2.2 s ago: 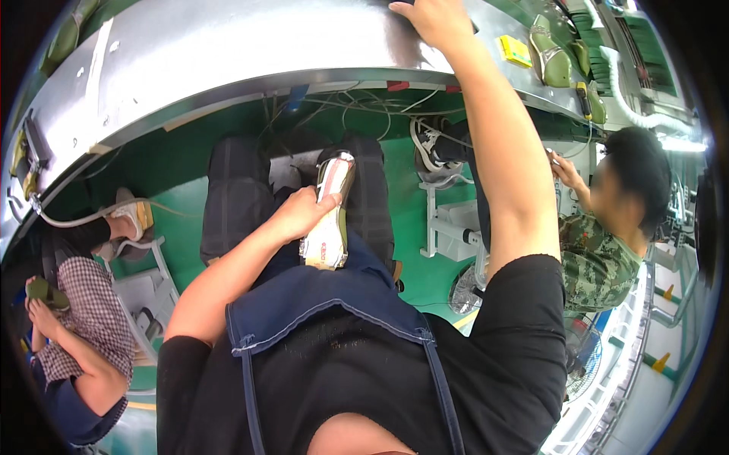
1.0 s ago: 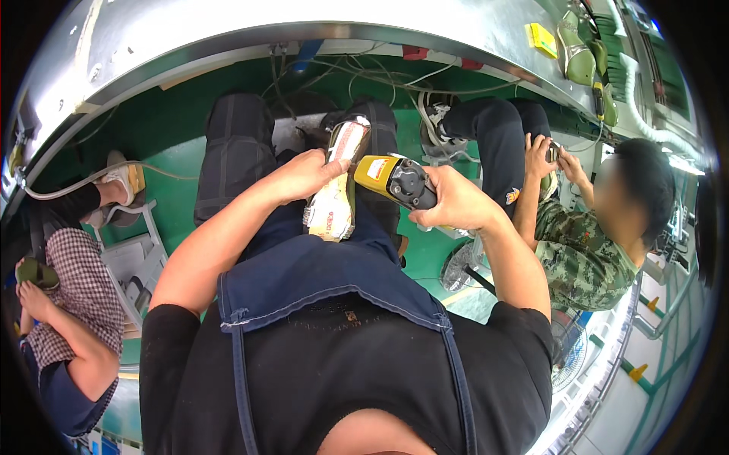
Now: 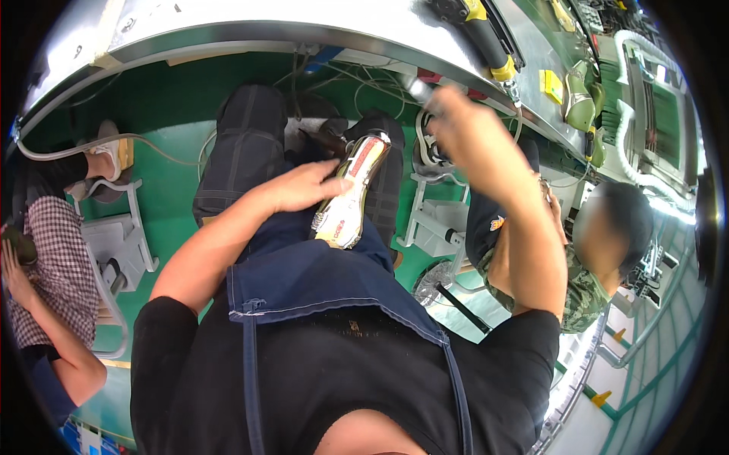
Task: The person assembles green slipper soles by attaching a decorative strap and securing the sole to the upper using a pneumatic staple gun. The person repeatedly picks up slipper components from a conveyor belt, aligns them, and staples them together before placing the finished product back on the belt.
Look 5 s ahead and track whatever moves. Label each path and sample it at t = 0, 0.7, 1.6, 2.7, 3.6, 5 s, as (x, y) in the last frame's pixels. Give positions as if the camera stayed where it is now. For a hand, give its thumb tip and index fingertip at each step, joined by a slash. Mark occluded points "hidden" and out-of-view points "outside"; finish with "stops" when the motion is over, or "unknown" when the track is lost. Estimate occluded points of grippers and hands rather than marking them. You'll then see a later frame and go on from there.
yellow and black pneumatic staple gun: (481, 28) (481, 28) (481, 28) (481, 28) (402, 165) (496, 32)
metal pliers with yellow handles: (426, 94) (361, 174) (357, 174) (499, 72) hidden hidden
left hand: (349, 180)/(346, 160) (356, 108)/(382, 128) (353, 107)/(379, 128) (371, 158)/(360, 170) (365, 170)/(353, 164) (379, 177)/(371, 173)
right hand: (435, 125)/(438, 106) (383, 194)/(382, 184) (370, 194)/(379, 184) (489, 95)/(494, 81) (416, 201)/(412, 180) outside

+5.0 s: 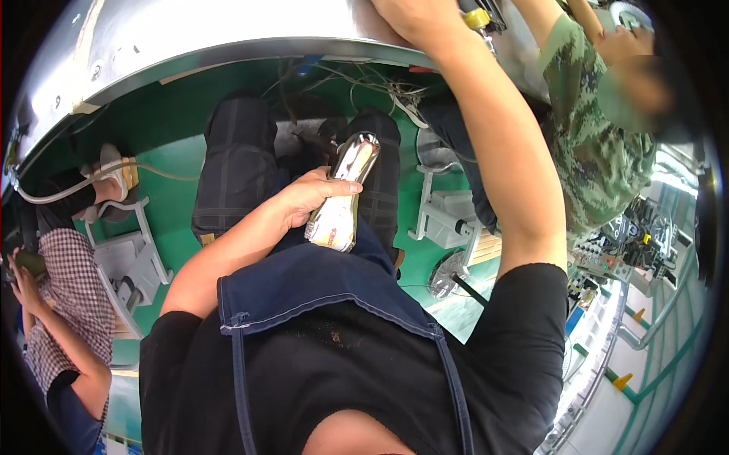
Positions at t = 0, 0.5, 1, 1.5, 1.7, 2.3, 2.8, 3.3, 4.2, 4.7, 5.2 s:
green slipper on a last with glitter band and metallic strap: (343, 191) (342, 182) (348, 178) (349, 195) (348, 198) (345, 195) (347, 237) (348, 246) (341, 208) (341, 204) (331, 205)
yellow and black pneumatic staple gun: (474, 14) (482, 27) stops
left hand: (360, 186)/(355, 180) (362, 213)/(359, 168) (391, 266)/(406, 141) (386, 273)/(425, 179) (385, 276)/(417, 181) (396, 287)/(407, 176) (385, 307)/(397, 221) (376, 301)/(367, 233) (372, 275)/(362, 186) (364, 259)/(356, 176) (365, 288)/(351, 196)
right hand: outside (437, 97)/(441, 72) (411, 324)/(459, 317) (406, 342)/(437, 336) (405, 343)/(435, 336) (403, 341)/(439, 327) (401, 378)/(437, 298) (376, 352)/(388, 271) (406, 276)/(390, 198) (369, 255)/(381, 198) (348, 290)/(388, 215)

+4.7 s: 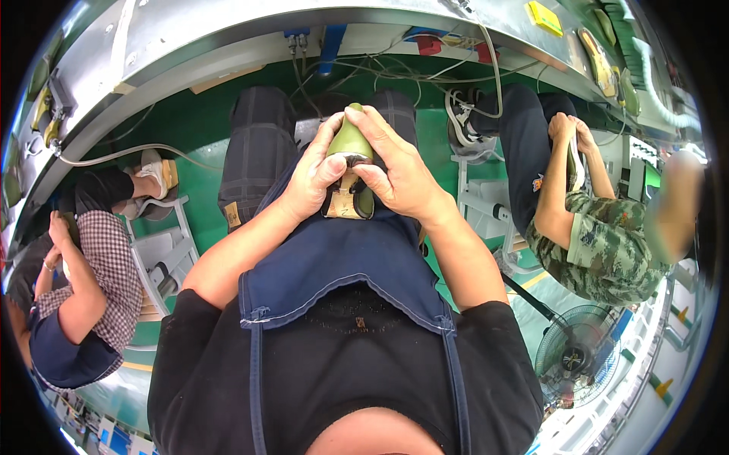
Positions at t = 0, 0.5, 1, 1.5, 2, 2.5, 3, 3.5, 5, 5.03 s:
green slipper on a last with glitter band and metallic strap: (350, 157) (342, 162) (317, 149) (217, 24) outside (104, 27) (86, 27) (89, 38) stops
left hand: (340, 161)/(347, 113) (356, 211)/(348, 135) (318, 170)/(277, 69) unknown
right hand: (353, 169)/(354, 110) (344, 220)/(359, 119) (315, 260)/(292, 111) unknown

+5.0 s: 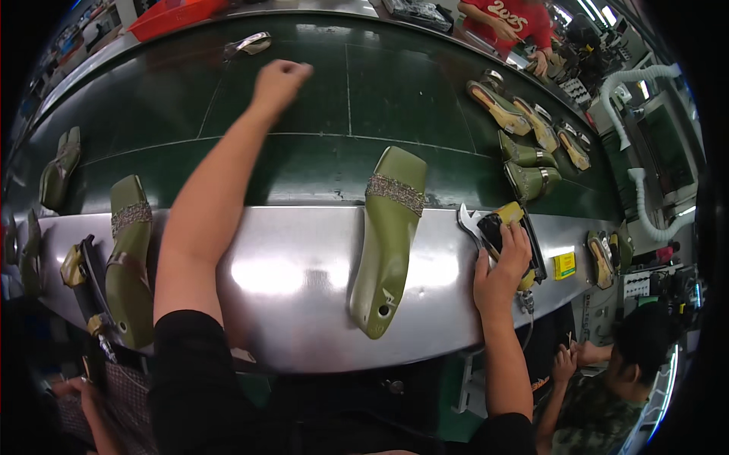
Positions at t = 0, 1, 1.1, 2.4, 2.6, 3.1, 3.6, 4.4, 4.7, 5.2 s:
shiny metallic strap loop: (248, 45) hidden hidden (451, 302) (491, 340) (511, 362) (467, 347) (468, 335) (449, 345) (475, 343)
left hand: (311, 67)/(299, 70) (243, 61)/(241, 39) (243, 60)/(241, 39) outside/(552, 445) outside outside outside outside outside outside
right hand: (487, 253)/(506, 227) (467, 226)/(480, 200) (467, 225)/(481, 200) outside/(551, 452) (604, 444)/outside outside outside outside outside outside

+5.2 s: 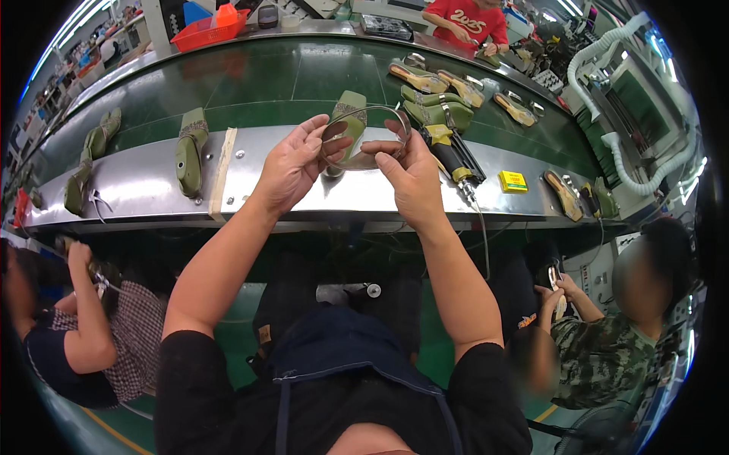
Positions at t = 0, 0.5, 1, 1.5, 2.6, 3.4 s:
shiny metallic strap loop: (366, 138) (371, 152) (366, 155) (370, 159) (341, 161) (341, 134)
left hand: (316, 132)/(330, 118) (331, 158)/(336, 130) (332, 173)/(336, 150) (335, 168)/(337, 153) (330, 145)/(338, 131) (329, 117)/(345, 106)
right hand: (378, 155)/(386, 124) (395, 148)/(387, 131) (387, 139)/(378, 129) (377, 153)/(384, 146) (362, 146)/(356, 150) (326, 165)/(338, 147)

